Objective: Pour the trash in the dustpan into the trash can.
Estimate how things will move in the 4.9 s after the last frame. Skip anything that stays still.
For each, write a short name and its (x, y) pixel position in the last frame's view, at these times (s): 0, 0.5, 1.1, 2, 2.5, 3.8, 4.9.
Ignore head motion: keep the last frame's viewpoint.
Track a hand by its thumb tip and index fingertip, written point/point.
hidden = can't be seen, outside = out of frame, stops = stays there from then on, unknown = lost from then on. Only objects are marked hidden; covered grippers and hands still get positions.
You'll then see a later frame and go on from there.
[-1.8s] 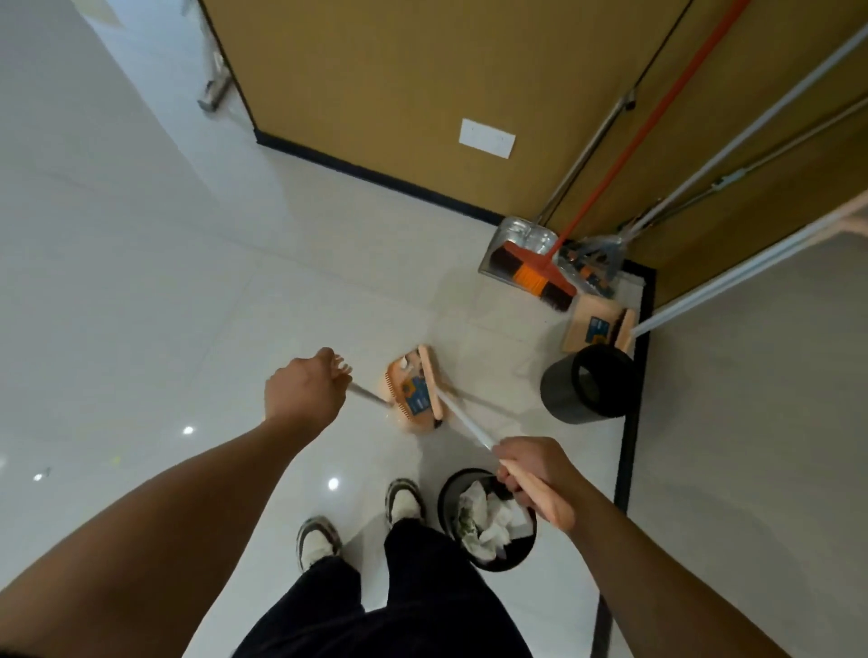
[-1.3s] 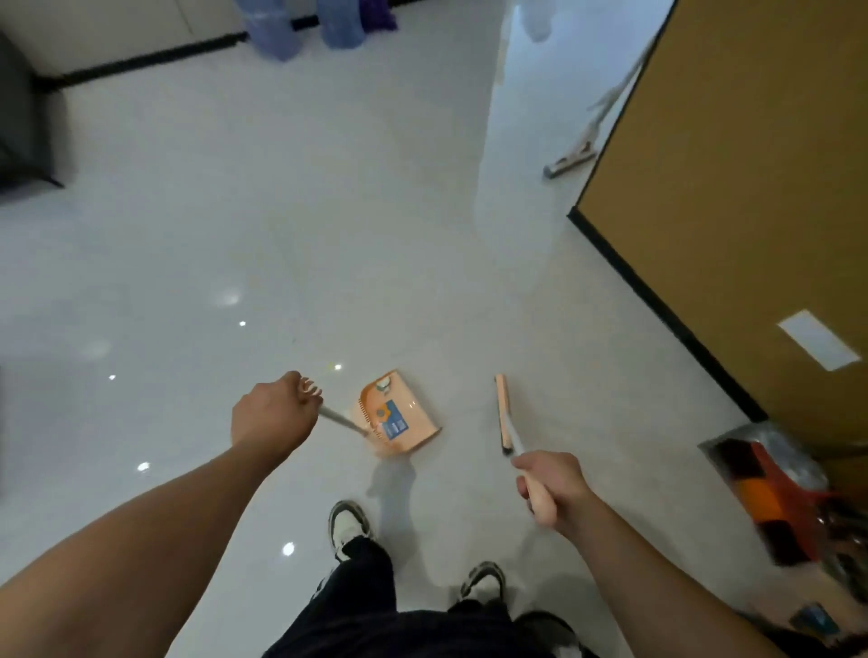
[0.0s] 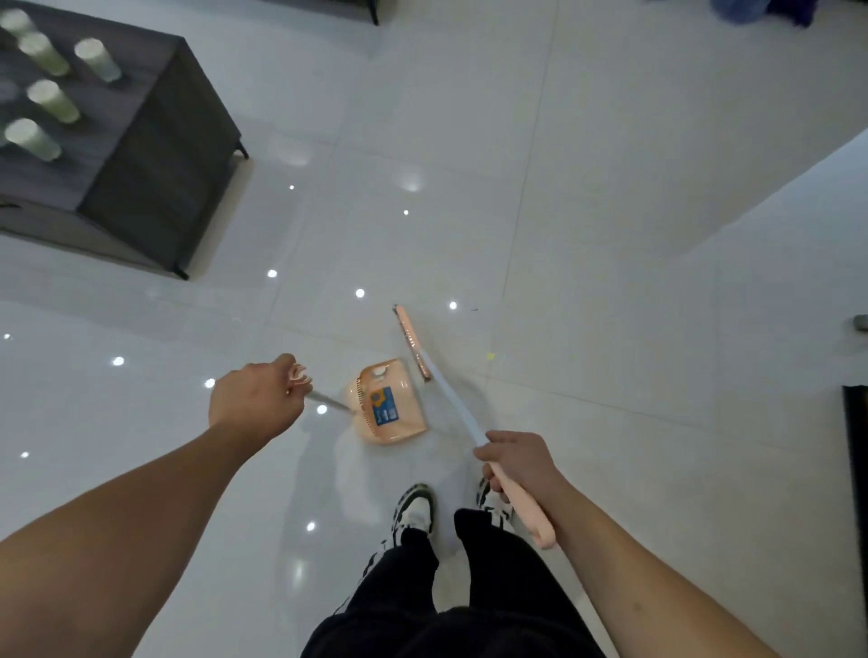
peach long-handled dustpan: (388, 403) (445, 363) (402, 388) (382, 393) (363, 428) (264, 562) outside
peach broom: (434, 373) (539, 318) (506, 351) (407, 357) (413, 379) (324, 509) (435, 625)
crumpled paper scrap: (457, 397) (422, 366) (377, 393) (357, 398) (334, 432) (251, 576) outside
left hand: (298, 380)/(284, 383) (372, 355)/(362, 362) (313, 379)/(304, 387) (282, 404)/(272, 412) (267, 475)/(257, 487) outside outside
right hand: (476, 457)/(481, 442) (567, 371)/(571, 370) (572, 415)/(569, 398) (492, 410)/(488, 388) (488, 417)/(485, 407) (408, 506)/(400, 481) (479, 547)/(474, 546)

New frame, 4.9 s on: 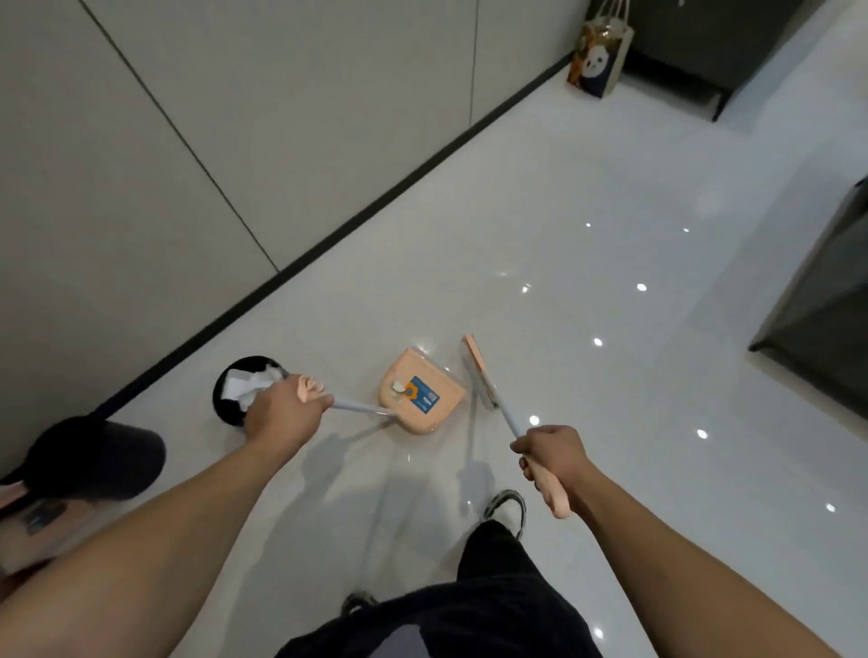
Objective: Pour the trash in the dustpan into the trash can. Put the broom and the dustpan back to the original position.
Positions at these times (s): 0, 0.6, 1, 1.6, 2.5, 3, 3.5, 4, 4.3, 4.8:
peach long-handled dustpan: (422, 391) (98, 359) (98, 436) (141, 404) (328, 360) (528, 459) (540, 463) (462, 331) (434, 265) (377, 177)
peach broom: (492, 392) (245, 431) (227, 450) (265, 432) (423, 446) (595, 494) (576, 404) (482, 256) (415, 185) (349, 113)
crumpled paper scrap: (399, 388) outside outside hidden hidden hidden hidden hidden hidden hidden
left hand: (329, 394)/(312, 400) outside outside outside (172, 408)/(175, 397) (463, 410)/(462, 402) (575, 361)/(558, 340) (485, 190)/(464, 193) (412, 121)/(403, 130) (345, 78)/(331, 84)
right hand: (519, 453)/(526, 449) (275, 497)/(277, 501) (261, 512)/(262, 518) (304, 491)/(304, 493) (445, 525)/(447, 530) (599, 520)/(595, 515) (632, 289)/(598, 308) (490, 131)/(470, 157) (412, 79)/(404, 100) outside/(345, 7)

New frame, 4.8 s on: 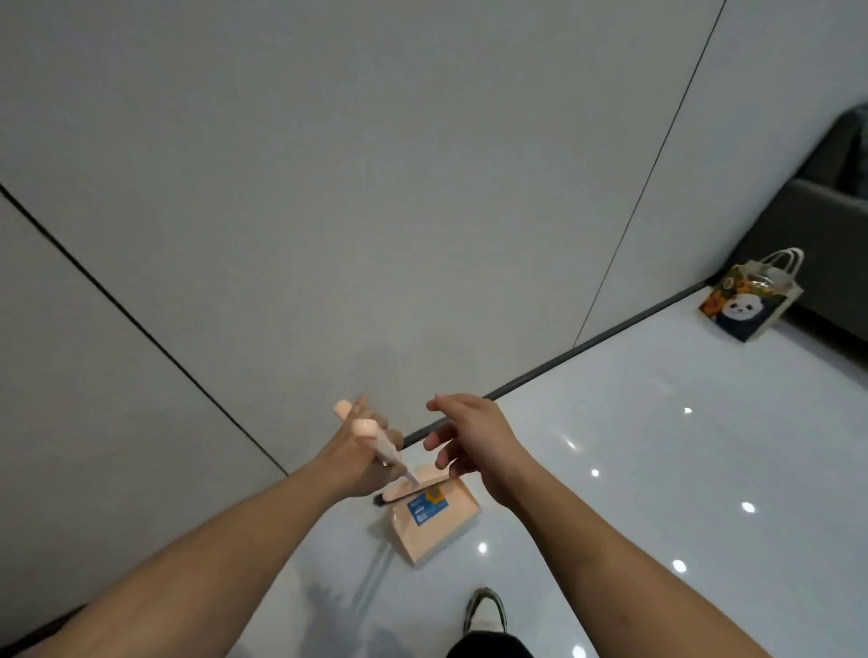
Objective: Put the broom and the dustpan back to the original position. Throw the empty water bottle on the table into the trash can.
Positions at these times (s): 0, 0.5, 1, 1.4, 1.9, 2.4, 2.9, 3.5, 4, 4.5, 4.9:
peach long-handled dustpan: (431, 513) (399, 505) stops
peach broom: (406, 476) (377, 441) (361, 424) stops
left hand: (408, 464)/(387, 459) (382, 403)/(367, 390) (347, 442)/(342, 436) (499, 451)/(494, 437) outside outside outside outside outside outside outside
right hand: (436, 398)/(427, 410) (453, 398)/(449, 412) (400, 445)/(410, 450) (543, 497)/(563, 489) outside outside outside outside outside outside outside

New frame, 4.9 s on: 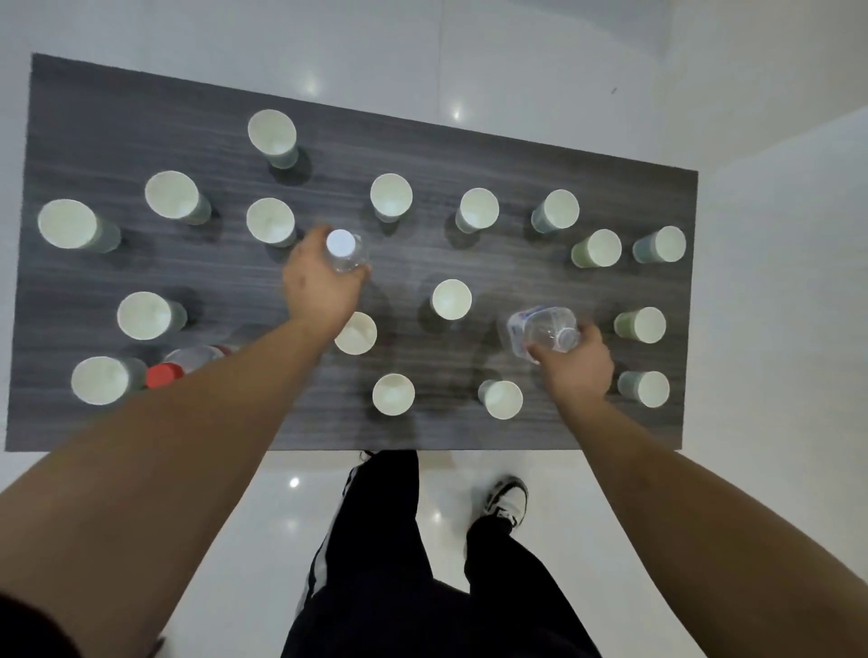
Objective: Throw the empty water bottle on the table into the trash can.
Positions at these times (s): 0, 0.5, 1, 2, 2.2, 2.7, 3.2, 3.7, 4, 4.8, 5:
clear bottle with blue label: (538, 332) (759, 337) outside outside outside outside outside outside outside outside outside
clear bottle with white cap: (347, 254) (644, 249) outside outside outside outside outside outside outside outside outside
left hand: (366, 265)/(338, 235) (732, 259)/(692, 205) outside outside outside outside outside outside outside outside outside
right hand: (531, 340)/(570, 332) (820, 371)/(858, 361) outside outside outside outside outside outside outside outside outside

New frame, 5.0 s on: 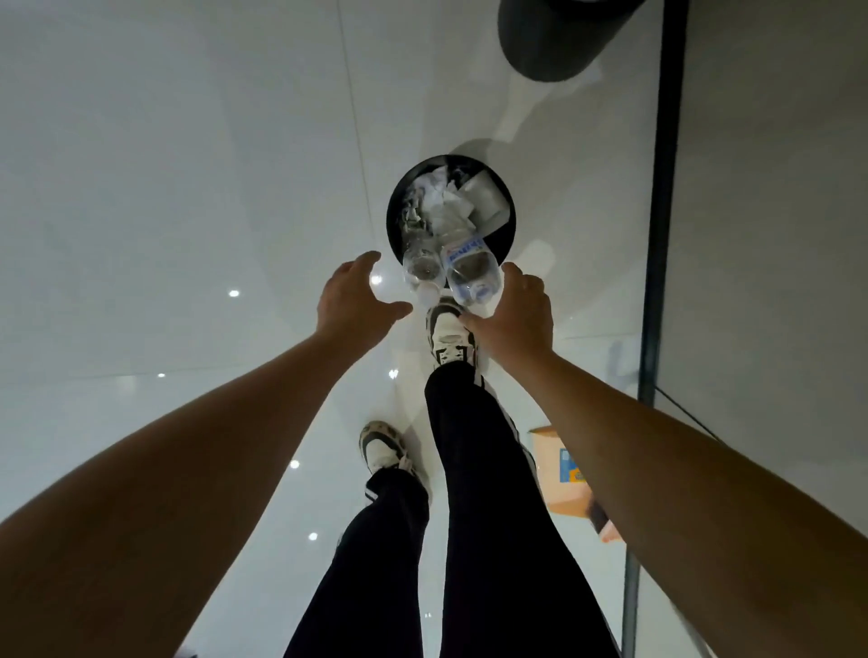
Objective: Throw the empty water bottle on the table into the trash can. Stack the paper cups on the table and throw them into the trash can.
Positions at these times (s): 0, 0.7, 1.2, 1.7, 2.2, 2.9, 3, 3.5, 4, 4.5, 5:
left hand: (409, 304)/(374, 251) outside outside outside outside outside outside outside outside outside outside
right hand: (460, 311)/(505, 266) outside outside outside outside outside outside outside outside outside outside

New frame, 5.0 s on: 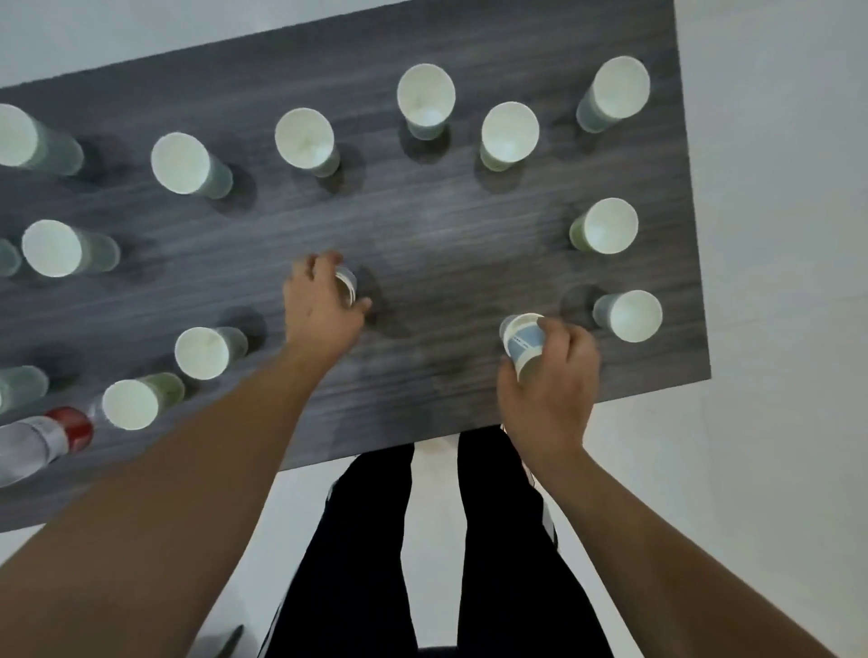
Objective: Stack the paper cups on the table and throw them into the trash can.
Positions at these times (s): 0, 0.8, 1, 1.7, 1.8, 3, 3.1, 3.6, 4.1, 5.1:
blue paper cup: (343, 285) (624, 257) (644, 226) (537, 109) (532, 115) (310, 139) (320, 157) (331, 219) (192, 318) (54, 420)
blue paper cup: (528, 347) (633, 326) (619, 338) (605, 96) (595, 109) (414, 108) (415, 104) (487, 96) (370, 236) (109, 206)
left hand: (367, 304)/(340, 262) (626, 280)/(619, 229) (638, 251)/(656, 194) (547, 133)/(529, 77) (539, 134)/(526, 83) (346, 153)/(301, 108) (348, 173)/(313, 133) (350, 229)/(325, 203) (220, 307)/(167, 301) (98, 402)/(27, 408)
right hand: (510, 358)/(545, 324) (609, 336)/(648, 308) (597, 341)/(630, 312) (582, 113)/(610, 63) (570, 137)/(598, 84) (407, 128)/(404, 69) (406, 123)/(410, 64) (469, 100)/(502, 48) (370, 254)/(367, 218) (109, 229)/(83, 163)

